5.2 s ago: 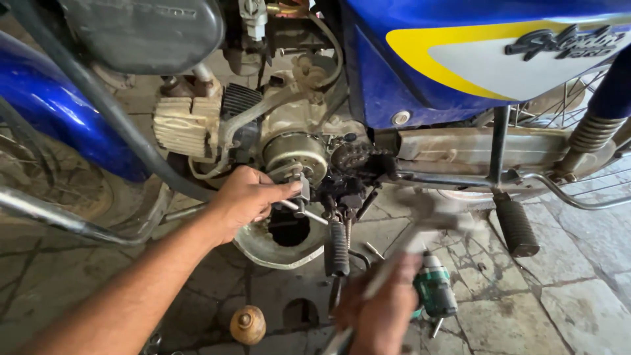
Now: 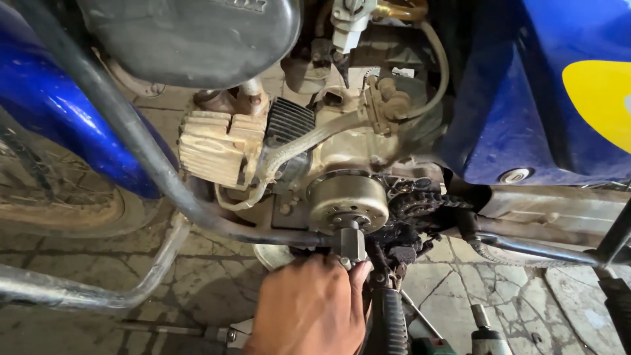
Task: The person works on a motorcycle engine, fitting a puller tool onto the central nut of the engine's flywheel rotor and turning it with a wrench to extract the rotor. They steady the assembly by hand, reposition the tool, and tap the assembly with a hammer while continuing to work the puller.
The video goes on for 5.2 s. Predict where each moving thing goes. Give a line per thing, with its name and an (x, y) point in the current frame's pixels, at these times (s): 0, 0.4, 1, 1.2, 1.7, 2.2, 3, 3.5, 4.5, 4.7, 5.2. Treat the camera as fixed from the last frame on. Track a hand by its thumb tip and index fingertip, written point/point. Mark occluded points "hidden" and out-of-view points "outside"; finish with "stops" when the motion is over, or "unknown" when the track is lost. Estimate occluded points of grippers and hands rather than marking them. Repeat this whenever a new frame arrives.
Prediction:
steel flywheel puller with sliding T-bar: (351, 247) (352, 248) (353, 259) (356, 265) (345, 242) (347, 254) (350, 247) (347, 245) (347, 243) (346, 246) (340, 246)
left hand: (361, 271)/(337, 282) (345, 273)/(332, 261) (380, 287)/(343, 259) (369, 259)/(349, 275) (352, 193)/(334, 212) (367, 201)/(321, 238) (356, 181)/(329, 195) (352, 180)/(331, 190) (366, 188)/(343, 225) stops

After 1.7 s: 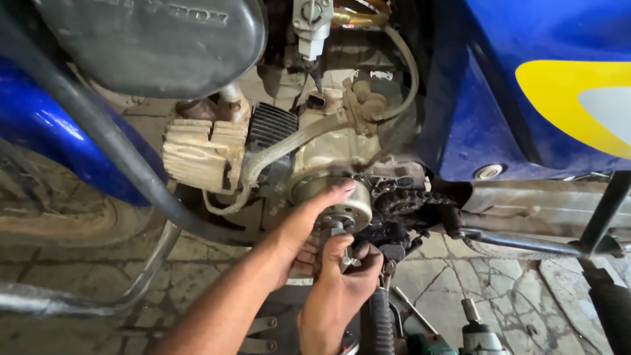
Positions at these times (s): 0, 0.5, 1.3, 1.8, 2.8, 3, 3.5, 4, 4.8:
left hand: (344, 191)/(330, 211) (360, 199)/(317, 236) (347, 179)/(324, 194) (344, 179)/(326, 189) (357, 186)/(336, 223) (356, 185)/(337, 221) (360, 186)/(339, 220) (356, 190)/(347, 215) (359, 189)/(357, 202)
right hand: (347, 234)/(350, 250) (395, 252)/(337, 256) (331, 230)/(325, 244) (339, 230)/(324, 253) (321, 233)/(314, 249) (327, 239)/(315, 246) (285, 272)/(302, 242) (306, 258)/(319, 239) (311, 268)/(324, 242)

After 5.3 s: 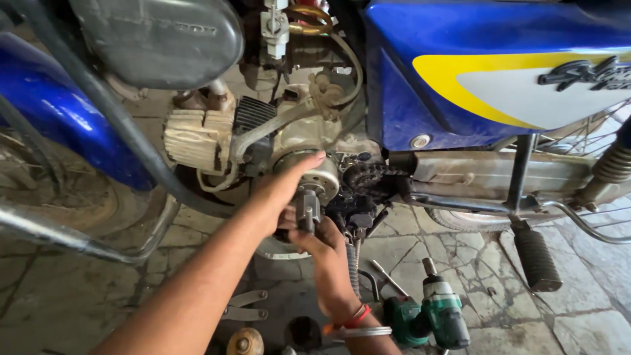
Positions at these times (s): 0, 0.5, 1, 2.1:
steel flywheel puller with sliding T-bar: (309, 208) (314, 198) (315, 229) (313, 196)
left hand: (321, 162)/(316, 188) (313, 240)/(302, 214) (314, 230)/(299, 215) (309, 224)/(304, 220)
right hand: (297, 230)/(297, 228) (303, 247)/(299, 222) (302, 246)/(315, 231) (313, 197)/(296, 200)

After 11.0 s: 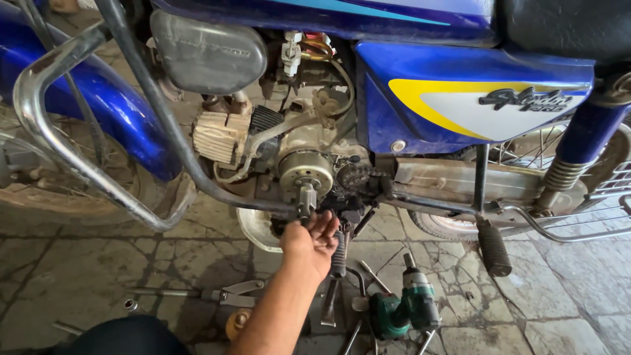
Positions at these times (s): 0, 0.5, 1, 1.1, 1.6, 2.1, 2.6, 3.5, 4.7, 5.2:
left hand: (297, 216)/(318, 219) (318, 218)/(311, 223) (313, 212)/(307, 224) (314, 209)/(305, 225) (263, 176)/(258, 195) (271, 224)/(274, 231) (295, 222)/(291, 226) (313, 206)/(298, 196) (284, 212)/(285, 216) (289, 207)/(294, 217)

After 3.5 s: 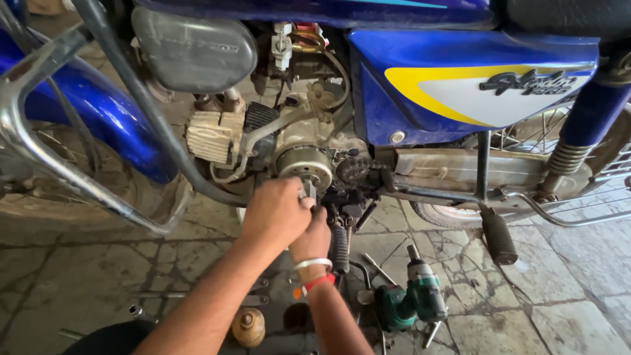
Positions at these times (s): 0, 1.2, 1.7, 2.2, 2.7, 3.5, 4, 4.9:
left hand: (315, 203)/(300, 193) (286, 210)/(288, 214) (290, 205)/(297, 215) (316, 207)/(333, 218) (273, 207)/(281, 221) (286, 180)/(273, 186) (282, 191)/(267, 200) (306, 205)/(305, 204)
right hand: (296, 209)/(305, 209) (299, 218)/(313, 217) (316, 228)/(312, 210) (357, 217)/(363, 214) (297, 211)/(301, 201) (302, 239)/(315, 220) (320, 218)/(311, 226) (325, 206)/(330, 207)

